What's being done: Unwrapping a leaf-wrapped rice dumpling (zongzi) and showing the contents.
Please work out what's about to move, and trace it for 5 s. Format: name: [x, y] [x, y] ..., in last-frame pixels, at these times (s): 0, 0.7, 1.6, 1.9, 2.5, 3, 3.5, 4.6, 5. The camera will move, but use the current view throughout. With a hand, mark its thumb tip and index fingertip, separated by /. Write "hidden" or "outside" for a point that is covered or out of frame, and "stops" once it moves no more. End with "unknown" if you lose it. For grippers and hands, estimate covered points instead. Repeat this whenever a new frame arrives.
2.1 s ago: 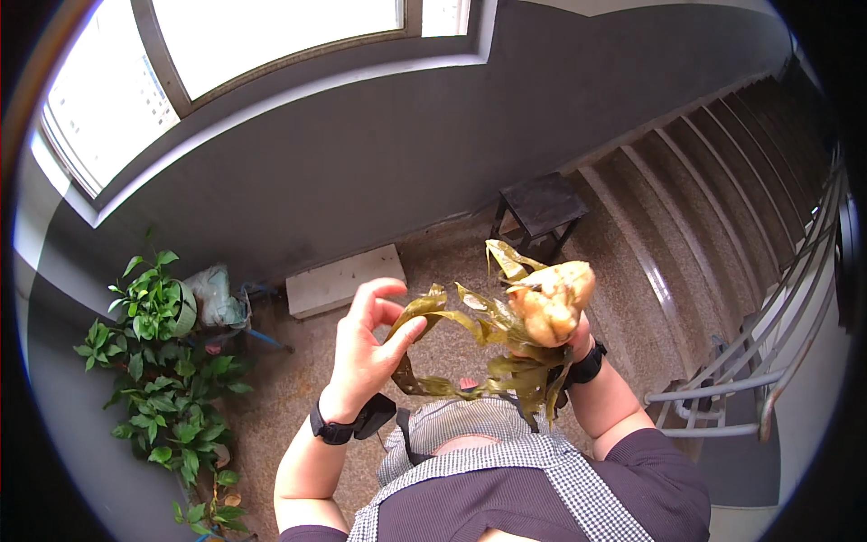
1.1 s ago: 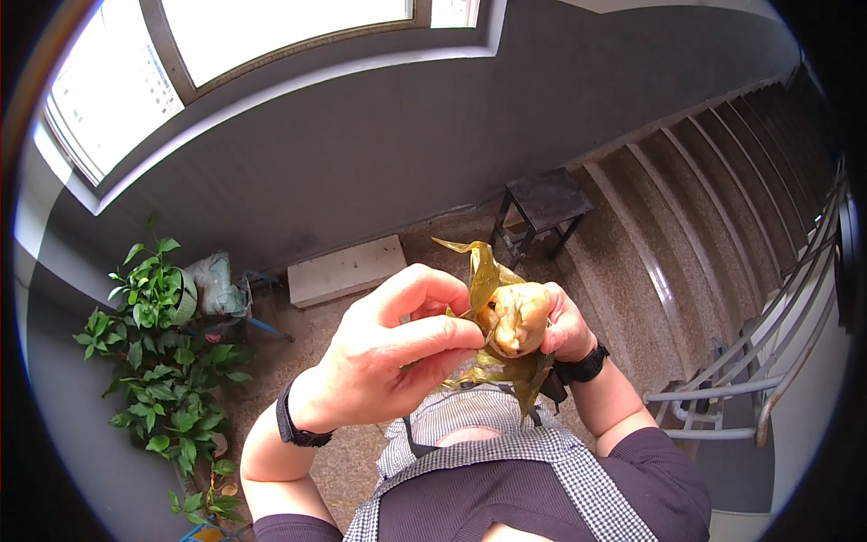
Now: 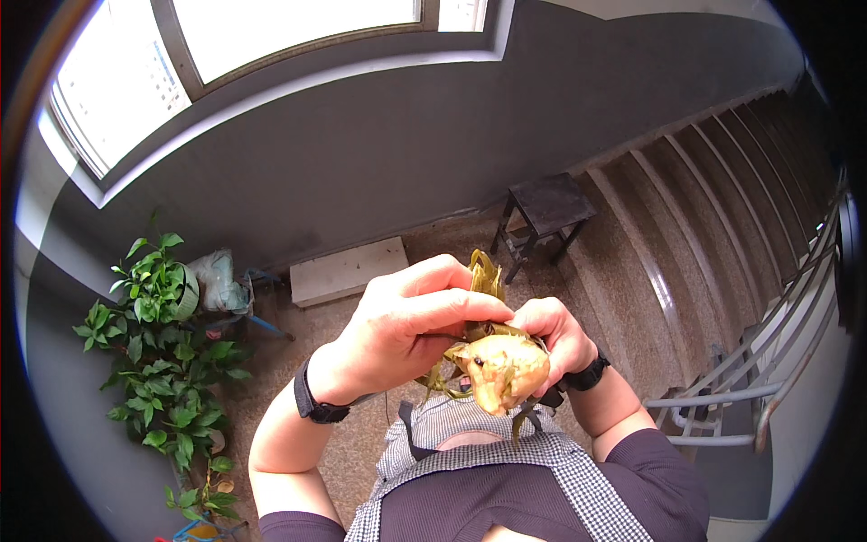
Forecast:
leaf-wrapped rice dumpling (zongzi): [500, 369] [527, 322] [491, 259] [470, 261] [493, 292] [485, 318] [483, 336] [453, 280] [450, 285]
left hand: [464, 330]/[509, 303] [463, 340]/[490, 316] [465, 359]/[481, 340] [471, 352]/[479, 337] [408, 318]/[389, 289] [446, 334]/[461, 311] [437, 344]/[454, 333] outside outside
right hand: [539, 397]/[494, 349] [568, 357]/[502, 300] [497, 292]/[487, 258] [490, 288]/[471, 260] [488, 336]/[507, 275] [473, 361]/[504, 302] [471, 377]/[499, 319] [452, 314]/[487, 267] [454, 318]/[488, 275]

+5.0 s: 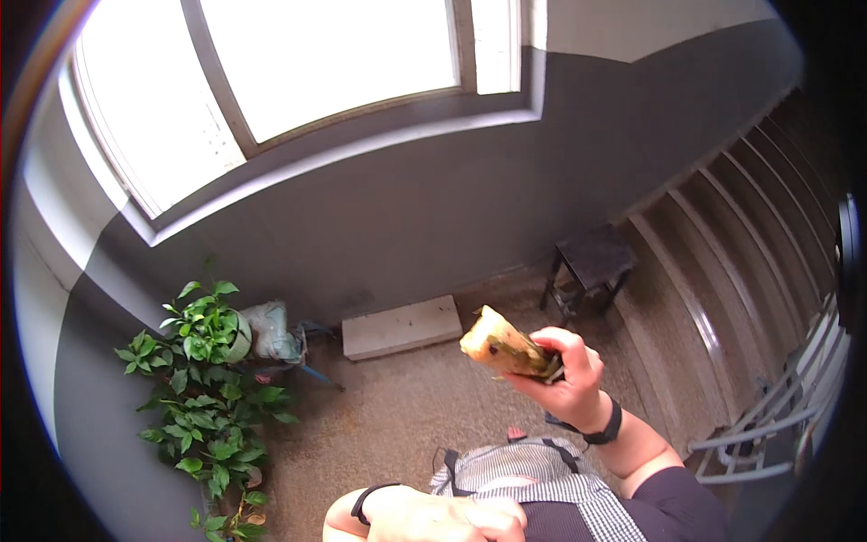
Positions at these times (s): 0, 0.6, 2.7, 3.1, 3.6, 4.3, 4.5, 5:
leaf-wrapped rice dumpling (zongzi): [507, 348] [538, 485] [304, 420] [316, 408] [377, 334] [439, 324] [458, 346] [509, 458]
thin strip of wrapping leaf: hidden hidden hidden [432, 455] [437, 379] [305, 385] [339, 417] hidden
left hand: outside [356, 480]/[349, 464] [352, 459]/[353, 452] [344, 465]/[344, 460] [365, 414]/[349, 393] [323, 414]/[328, 413] [347, 419]/[319, 405] [359, 418]/[353, 412]
right hand: [510, 376]/[541, 339] [578, 502]/[596, 493] [358, 448]/[347, 395] [365, 445]/[362, 383] [397, 362]/[411, 325] [457, 352]/[428, 309] [487, 375]/[424, 325] [566, 417]/[467, 442]

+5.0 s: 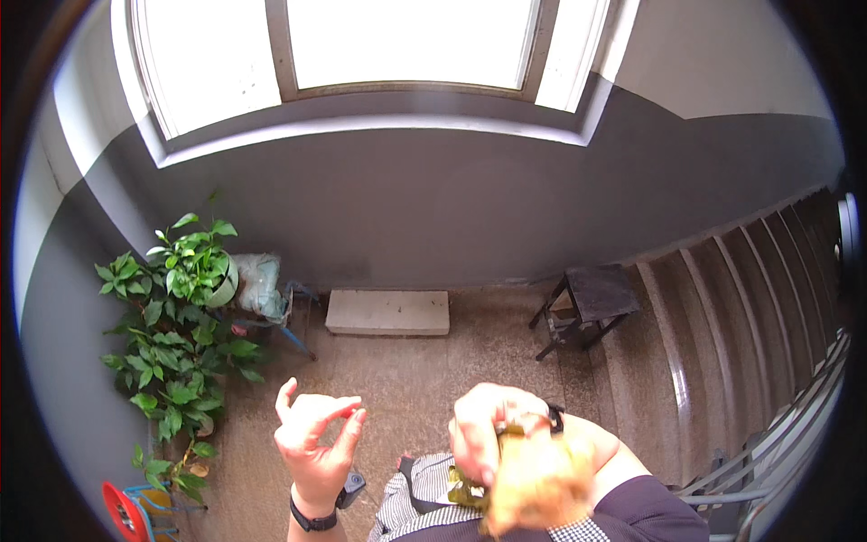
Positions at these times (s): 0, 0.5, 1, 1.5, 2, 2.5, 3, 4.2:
leaf-wrapped rice dumpling (zongzi): [532, 485] [560, 508] [579, 511] [575, 499] [529, 391] [534, 537] [491, 539] [495, 131]
left hand: [362, 415]/[359, 408] [359, 426]/[354, 421] [367, 431]/[365, 425] [371, 433]/[369, 427] [392, 444]/[374, 430] [402, 463]/[382, 450] [301, 436]/[293, 433] [255, 174]/[232, 162]
right hand: [594, 452]/[491, 465] [592, 500]/[492, 508] [615, 493]/[522, 519] [624, 483]/[523, 501] [576, 421]/[466, 418] outside/[515, 530] [504, 532]/[492, 524] [494, 137]/[491, 139]

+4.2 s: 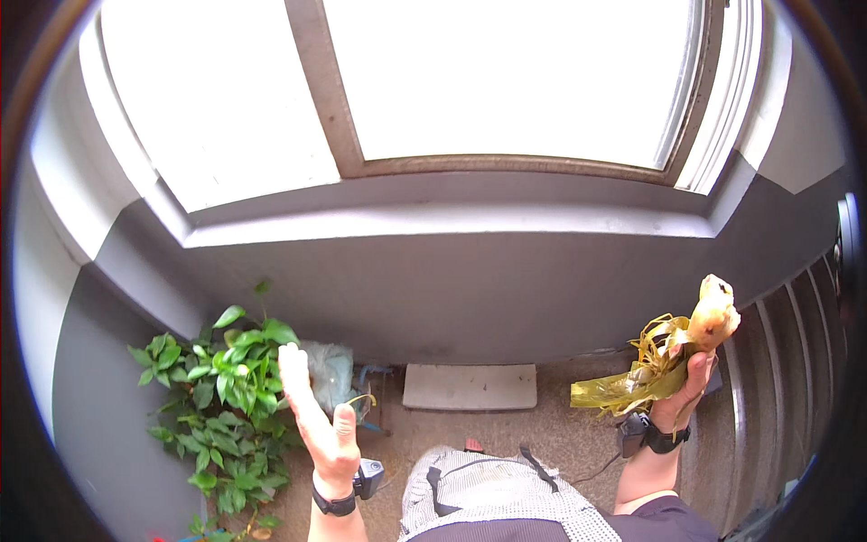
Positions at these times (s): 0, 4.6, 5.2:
leaf-wrapped rice dumpling (zongzi): [700, 331] [478, 19] [667, 94]
right hand: [707, 359]/[686, 327] [471, 26]/[492, 30] [669, 93]/[671, 96]

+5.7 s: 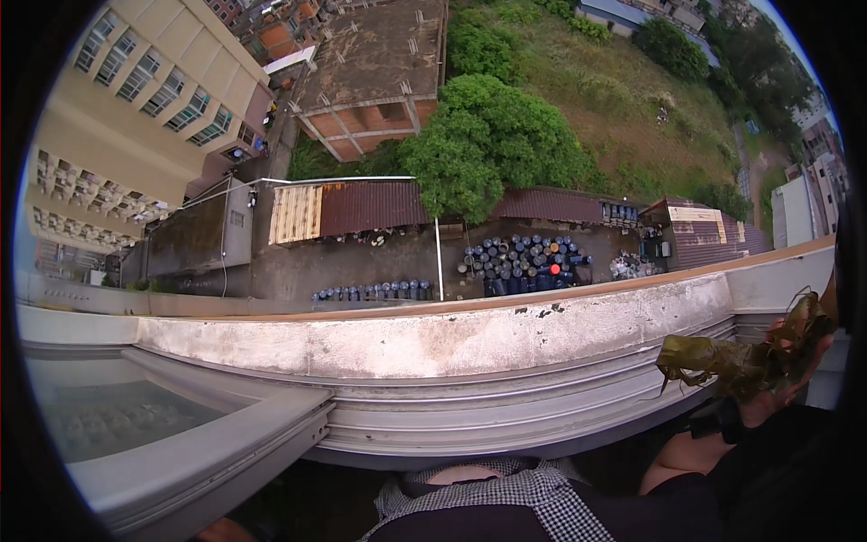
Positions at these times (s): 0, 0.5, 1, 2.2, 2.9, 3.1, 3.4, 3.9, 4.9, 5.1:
leaf-wrapped rice dumpling (zongzi): [797, 336] [789, 310] [782, 307] [776, 288] [784, 275] [785, 277] [784, 279] [783, 278] [783, 293] [777, 290]
left hand: [176, 492]/[150, 473] [213, 471]/[191, 457] [239, 484]/[216, 474] [401, 450]/[378, 425] [369, 429]/[359, 412] [375, 426]/[341, 399] [381, 424]/[344, 396] [378, 423]/[349, 393] [371, 427]/[338, 399] [376, 425]/[349, 393]
right hand: [812, 369]/[809, 322] [809, 304]/[798, 280] [802, 306]/[793, 284] [795, 297]/[779, 262] [793, 292]/[777, 257] [794, 296]/[779, 255] [794, 298]/[778, 256] [794, 297]/[776, 257] [778, 333]/[767, 272] [784, 335]/[763, 273]

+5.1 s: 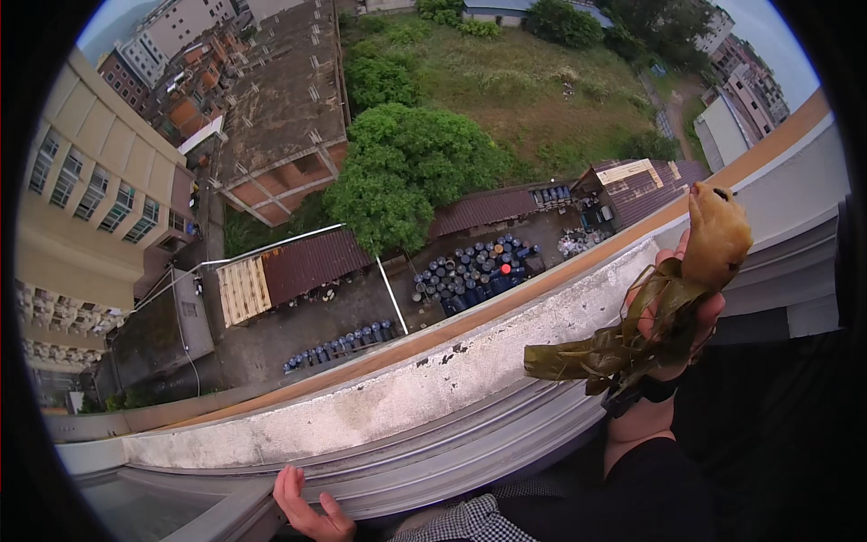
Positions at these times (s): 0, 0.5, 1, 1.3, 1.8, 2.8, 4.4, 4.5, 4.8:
leaf-wrapped rice dumpling (zongzi): [704, 260] [749, 444] hidden hidden hidden hidden outside stops
left hand: [322, 495]/[291, 473] [326, 480]/[299, 457] [341, 485]/[309, 457] [330, 486]/[300, 450] [347, 491]/[313, 451] [359, 500]/[315, 464] [354, 492]/[313, 465] stops
right hand: [727, 313]/[681, 243] [734, 487]/[745, 432] unknown

